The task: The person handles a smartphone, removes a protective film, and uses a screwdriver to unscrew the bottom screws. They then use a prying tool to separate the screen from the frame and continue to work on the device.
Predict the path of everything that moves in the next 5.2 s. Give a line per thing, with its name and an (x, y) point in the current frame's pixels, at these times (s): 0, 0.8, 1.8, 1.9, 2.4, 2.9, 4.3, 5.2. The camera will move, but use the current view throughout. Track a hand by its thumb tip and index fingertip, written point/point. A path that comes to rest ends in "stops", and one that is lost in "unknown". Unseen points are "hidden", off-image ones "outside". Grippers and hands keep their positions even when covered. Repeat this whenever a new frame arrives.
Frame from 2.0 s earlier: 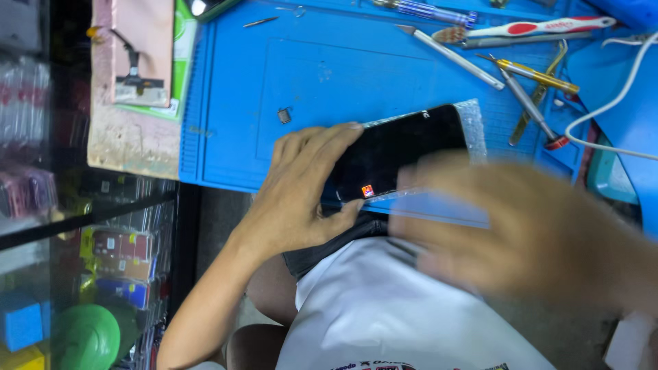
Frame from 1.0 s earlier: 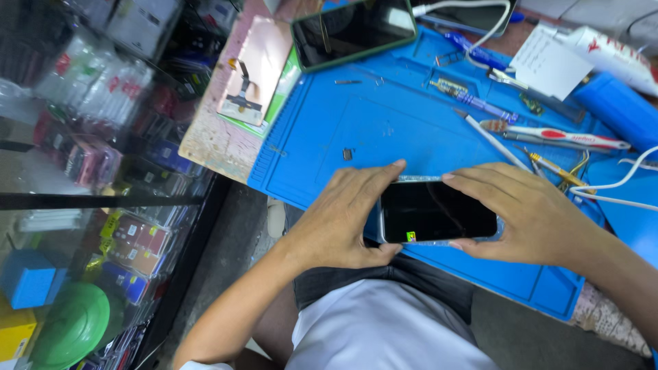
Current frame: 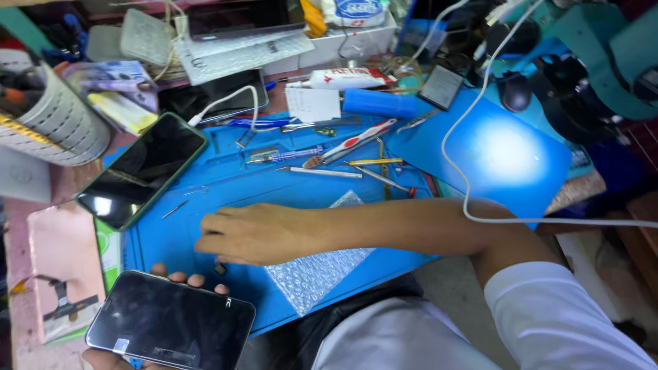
black-screen smartphone with silver frame: (173, 321) (176, 331) (265, 295) (276, 294) (276, 285) (276, 296) (280, 292) (278, 300)
small dark metal phone component: (220, 268) (232, 271) hidden hidden hidden hidden hidden (526, 132)
left hand: (76, 356)/(156, 271) (83, 352)/(148, 274) (199, 268)/(268, 233) (214, 262)/(281, 230) (212, 256)/(280, 224) (207, 269)/(275, 230) (208, 268)/(279, 228) (211, 288)/(273, 241)
right hand: (225, 266)/(216, 258) (232, 280)/(209, 268) (541, 115)/(546, 105) (523, 81)/(524, 71) (538, 74)/(544, 72) (531, 78)/(536, 79) (480, 93)/(482, 84) (531, 156)/(546, 143)

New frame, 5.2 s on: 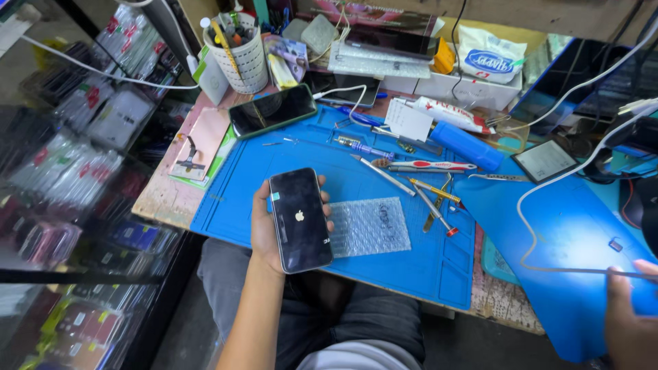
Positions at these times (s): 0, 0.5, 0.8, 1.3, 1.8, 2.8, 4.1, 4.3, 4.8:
black-screen smartphone with silver frame: (300, 220) (294, 212) (288, 209) (293, 207) (299, 200) (324, 190) (317, 193) stops
left hand: (268, 181)/(321, 178) (256, 175)/(311, 171) (245, 176)/(299, 167) (244, 184)/(297, 164) (255, 183)/(309, 178) (266, 174)/(295, 156) (335, 187)/(288, 159) (335, 186)/(285, 161) (336, 187)/(318, 165)
right hand: (609, 272)/(636, 269) (369, 283)/(378, 266) (328, 269)/(342, 234) (294, 265)/(320, 208) (315, 264)/(314, 197) (364, 210)/(362, 197) (388, 255)/(387, 236) (429, 185)/(433, 170) (350, 212)/(351, 188)

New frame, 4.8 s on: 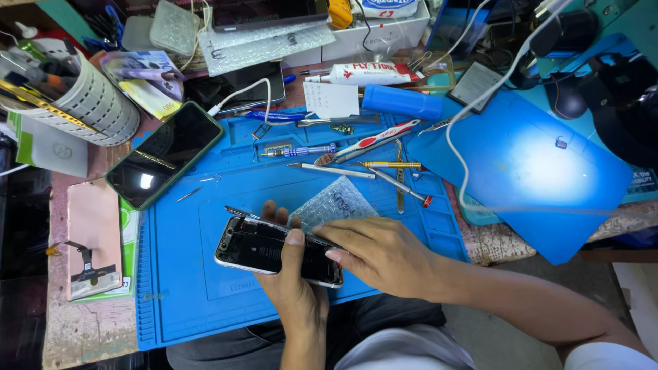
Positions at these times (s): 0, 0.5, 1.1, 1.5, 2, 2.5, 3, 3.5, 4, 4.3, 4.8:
black-screen smartphone with silver frame: (280, 250) (281, 240) (288, 233) (279, 219) (282, 204) stops
gold curved tweezers: (400, 177) (400, 177) (397, 165) (311, 193) (288, 199) (267, 211) (281, 208) (302, 192) (295, 196) (280, 204) (287, 198)
left hand: (299, 233)/(262, 210) (303, 226)/(270, 206) (313, 217)/(281, 212) (303, 213)/(238, 208) (305, 204)/(245, 207) (306, 202)/(241, 207) (308, 208)/(245, 207) (308, 207)/(244, 207) (308, 207)/(247, 204) (316, 202)/(247, 205) (311, 204)/(248, 207)
right hand: (330, 258)/(317, 229) (429, 149)/(418, 135) (386, 139)/(398, 132) (307, 202)/(300, 184) (278, 209)/(270, 196) (266, 217)/(260, 207) (273, 212)/(267, 204) (292, 197)/(291, 184) (285, 198)/(285, 187) (277, 216)/(274, 204) (290, 214)/(283, 193)

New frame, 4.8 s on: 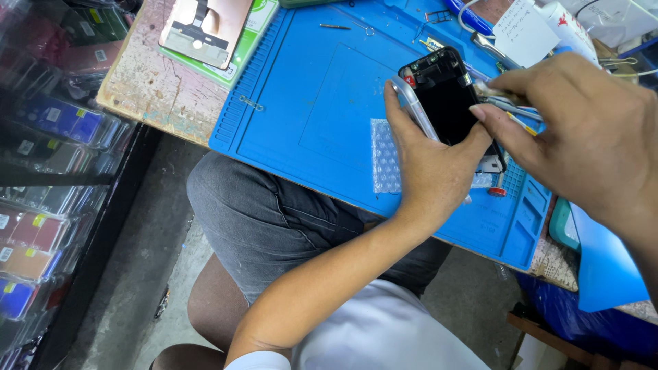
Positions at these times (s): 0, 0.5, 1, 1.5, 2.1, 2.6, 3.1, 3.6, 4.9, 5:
black-screen smartphone with silver frame: (444, 106) (435, 105) (441, 119) (434, 146) (426, 151) (402, 154) (415, 133) (401, 154) (419, 151) (408, 150)
gold curved tweezers: (504, 94) (475, 89) (517, 82) (500, 86) (487, 96) (509, 60) (568, 36) stops
left hand: (491, 121)/(389, 89) (491, 120)/(384, 92) (488, 133)/(394, 86) (466, 150)/(441, 112) (416, 150)/(433, 138) (339, 121)/(414, 101) (362, 133)/(396, 102) (351, 120)/(398, 103) (376, 119)/(423, 105) (357, 115)/(423, 104)
right hand: (482, 114)/(506, 86) (452, 99)/(486, 73) (474, 85)/(471, 91) (456, 102)/(442, 121) (426, 129)/(415, 136) (457, 93)/(464, 63) (419, 160)/(433, 123) (410, 134)/(409, 122) unknown

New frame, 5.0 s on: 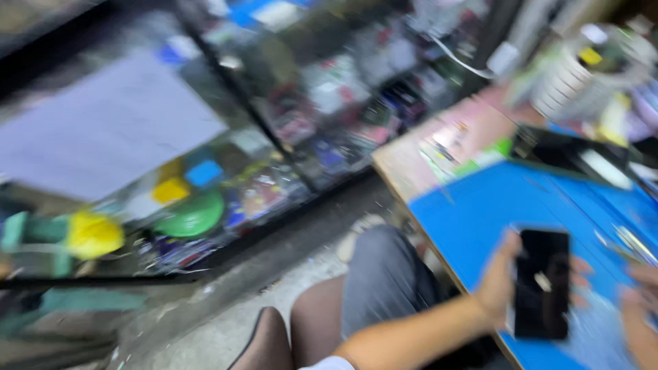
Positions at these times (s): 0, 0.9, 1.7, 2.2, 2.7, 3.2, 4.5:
black-screen smartphone with silver frame: (541, 284) (538, 247) (553, 271) (556, 280) (559, 280) (558, 278) (570, 285)
left hand: (500, 233)/(574, 252) (488, 195)/(565, 203) (511, 245)/(559, 210) (518, 257)/(559, 216) (518, 252)/(559, 218) (518, 241)/(562, 214) (551, 249)/(552, 212)
right hand: (597, 238)/(611, 230) (568, 327)/(623, 274) (531, 335)/(585, 274) (527, 337)/(567, 278) (530, 338)/(573, 280) (532, 340)/(573, 276) (547, 338)/(578, 282)

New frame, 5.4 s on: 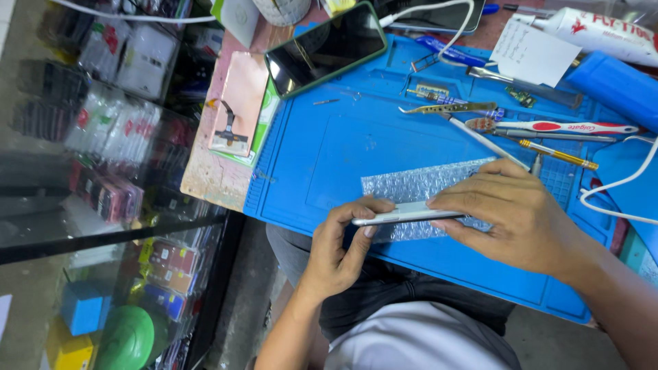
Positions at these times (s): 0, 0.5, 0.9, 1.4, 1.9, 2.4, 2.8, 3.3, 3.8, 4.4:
black-screen smartphone with silver frame: (413, 213) (410, 214) (417, 202) (410, 217) (408, 216) (410, 206) (406, 210) (396, 199) (398, 204) (407, 211)
left hand: (372, 226)/(369, 214) (377, 225)/(378, 210) (374, 184)/(368, 164) (364, 235)/(358, 212) (365, 237)/(364, 216) (389, 236)/(348, 182) (436, 240)/(370, 155) (417, 240)/(362, 142) (413, 248)/(370, 140) (407, 252)/(369, 142)
right hand: (438, 226)/(435, 206) (426, 230)/(420, 207) (426, 242)/(413, 191) (444, 237)/(418, 207) (426, 237)/(412, 199) (429, 219)/(421, 199) (431, 244)/(424, 203) (434, 258)/(408, 207) (442, 264)/(412, 200) (437, 265)/(407, 203)

